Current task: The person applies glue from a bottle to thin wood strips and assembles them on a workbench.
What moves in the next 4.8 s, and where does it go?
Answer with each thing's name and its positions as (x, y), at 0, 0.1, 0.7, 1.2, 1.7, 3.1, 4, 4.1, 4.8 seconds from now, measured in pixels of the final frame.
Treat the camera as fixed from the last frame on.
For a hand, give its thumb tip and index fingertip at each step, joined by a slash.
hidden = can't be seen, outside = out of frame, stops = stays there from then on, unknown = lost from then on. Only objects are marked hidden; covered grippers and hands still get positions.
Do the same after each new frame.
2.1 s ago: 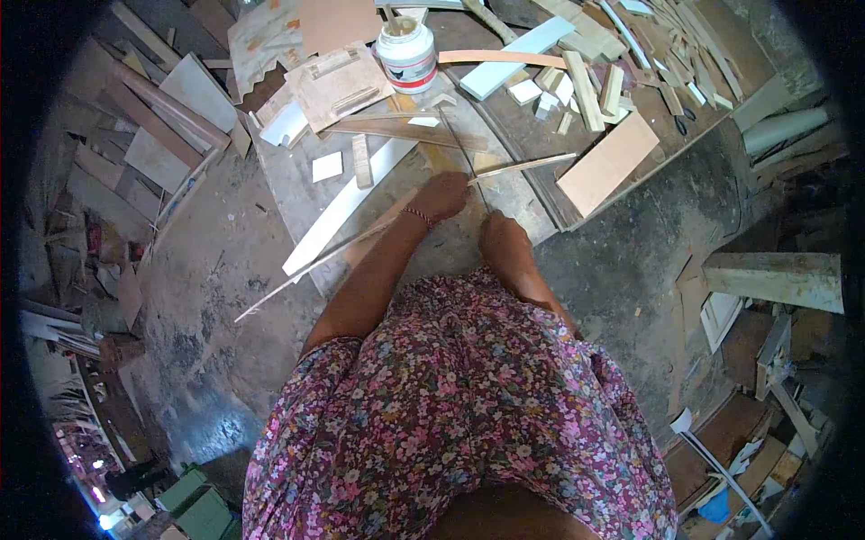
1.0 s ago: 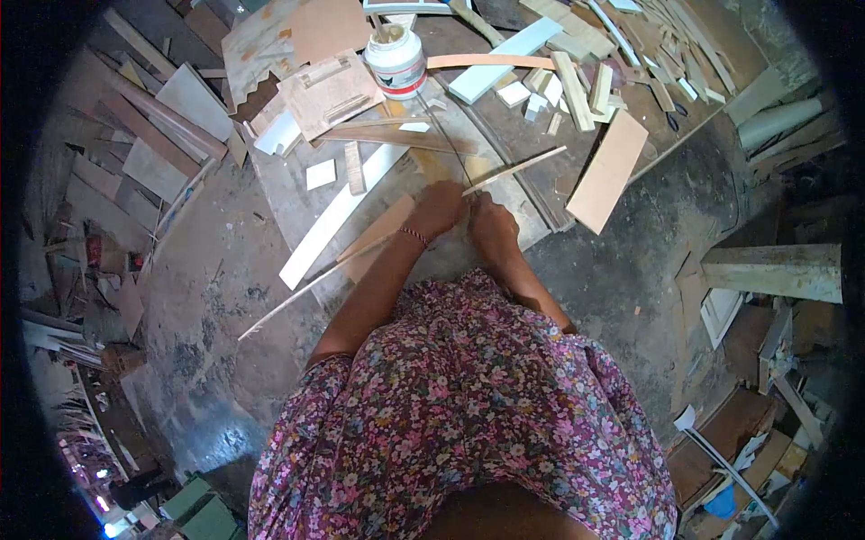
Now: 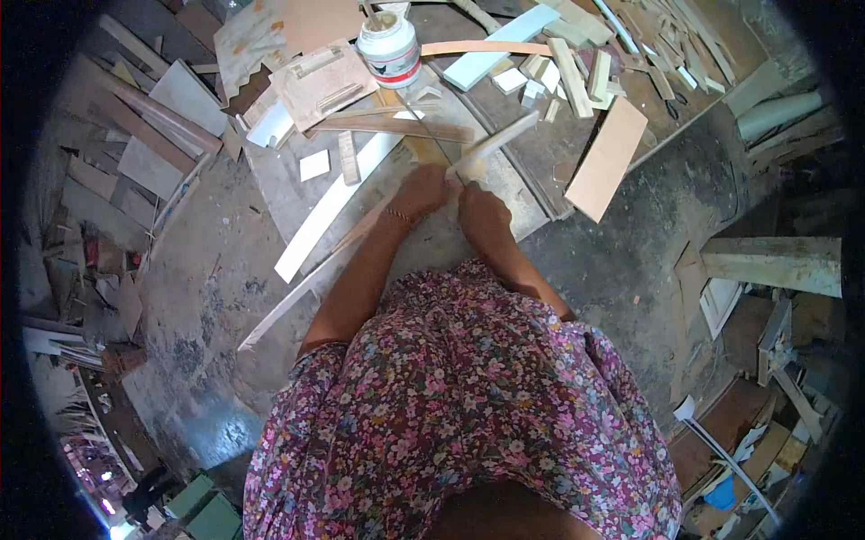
long thin wood strip: (370, 223) (370, 222) (362, 228) (367, 228) (358, 217) (350, 217) (352, 226) (353, 227) (363, 227)
thin hacksaw blade: (431, 136) (431, 135) (432, 151) (434, 137) (424, 147) (414, 148) (416, 152) (417, 149) (412, 133)
left hand: (450, 182)/(445, 180) (449, 182)/(440, 179) (435, 175)/(428, 175) (447, 183)/(440, 178) (428, 173)/(420, 172) (417, 171)/(410, 173) (417, 173)/(410, 172) (423, 178)/(414, 175) (436, 188)/(427, 185)

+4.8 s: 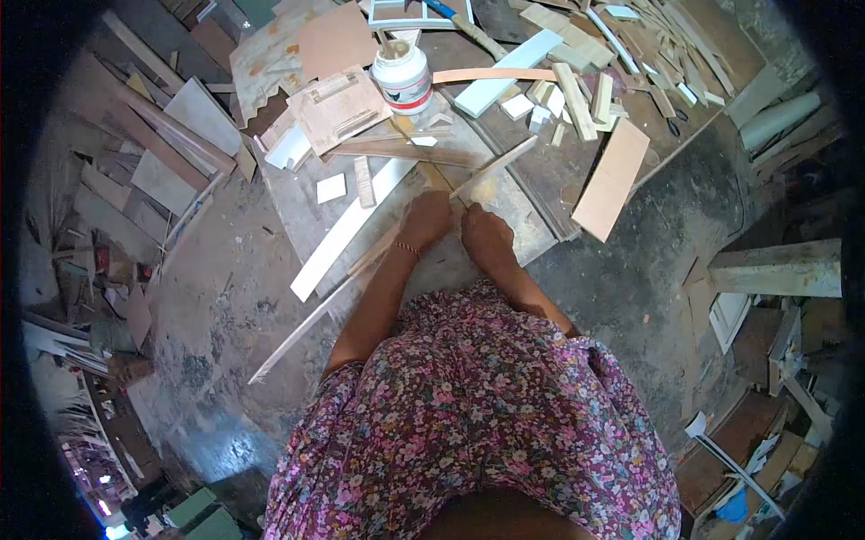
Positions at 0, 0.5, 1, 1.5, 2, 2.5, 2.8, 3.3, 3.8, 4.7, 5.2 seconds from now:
thin hacksaw blade: (426, 159) (425, 162) (431, 160) (428, 164) (425, 162) (425, 162) (425, 163) (439, 158) (435, 177) (431, 160) (428, 169)
left hand: (449, 212)/(441, 209) (443, 208)/(436, 208) (451, 212)/(444, 214) (440, 204)/(436, 204) (437, 202)/(432, 201) (432, 202)/(430, 196) (435, 204)/(430, 201) (452, 212)/(445, 208) (439, 204)/(433, 201) (452, 212)/(445, 210) (444, 207)/(436, 207)
right hand: (468, 216)/(474, 219) (466, 218)/(472, 222) (467, 221)/(474, 222) (468, 219)/(475, 224) (465, 217)/(472, 219) (463, 216)/(470, 220) (462, 217)/(470, 221) (463, 214)/(473, 218) (471, 233)/(481, 237) (463, 213)/(468, 214) (468, 221)/(473, 223)

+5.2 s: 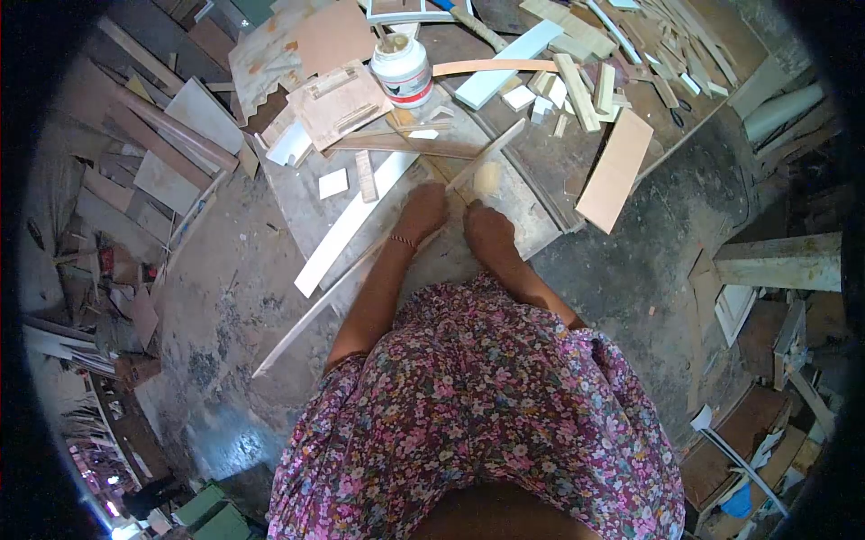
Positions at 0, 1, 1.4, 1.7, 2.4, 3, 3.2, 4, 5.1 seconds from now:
left hand: (446, 200)/(439, 200) (442, 197)/(435, 197) (438, 202)/(434, 199) (452, 207)/(446, 206) (430, 192)/(424, 193) (430, 195)/(426, 194) (439, 204)/(433, 204) (451, 205)/(444, 206) (440, 185)/(432, 196)

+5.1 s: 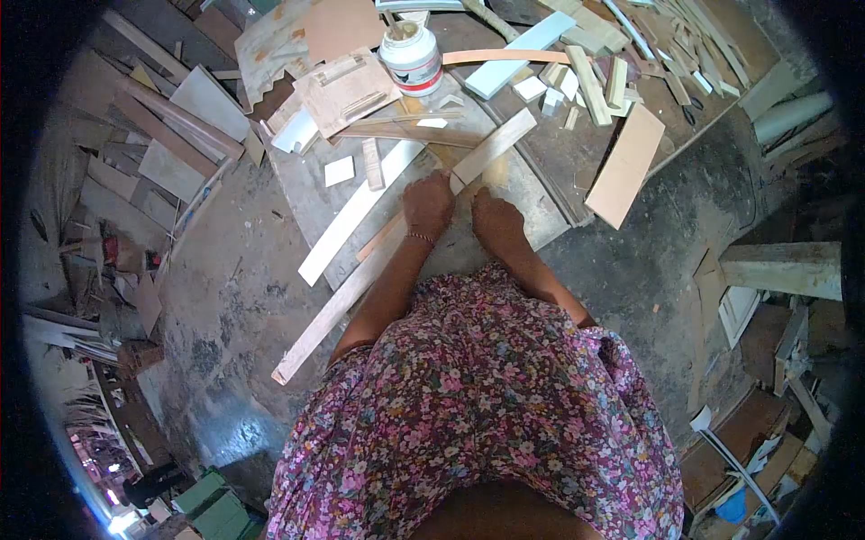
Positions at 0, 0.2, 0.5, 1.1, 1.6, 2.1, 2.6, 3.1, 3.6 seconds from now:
long thin wood strip: (389, 244) (389, 243) (391, 244) (388, 238) (389, 240) (391, 239) (393, 240) (362, 273) (349, 231)
thin hacksaw blade: (443, 150) (444, 155) (445, 156) (438, 153) (437, 152) (442, 154) (450, 163) (459, 161) (481, 133)
left hand: (449, 175)/(439, 186) (449, 176)/(441, 186) (452, 177)/(442, 189) (447, 172)/(437, 181) (442, 178)/(436, 184) (443, 180)/(440, 183) (443, 181)/(441, 185) (436, 176)/(434, 180) (454, 138)/(448, 147)
right hand: (475, 202)/(485, 202) (476, 204)/(486, 205) (482, 208)/(488, 207) (477, 201)/(484, 202) (477, 204)/(483, 203) (481, 205)/(483, 201) (487, 214)/(492, 211) (492, 215)/(498, 217) (495, 184)/(505, 184)

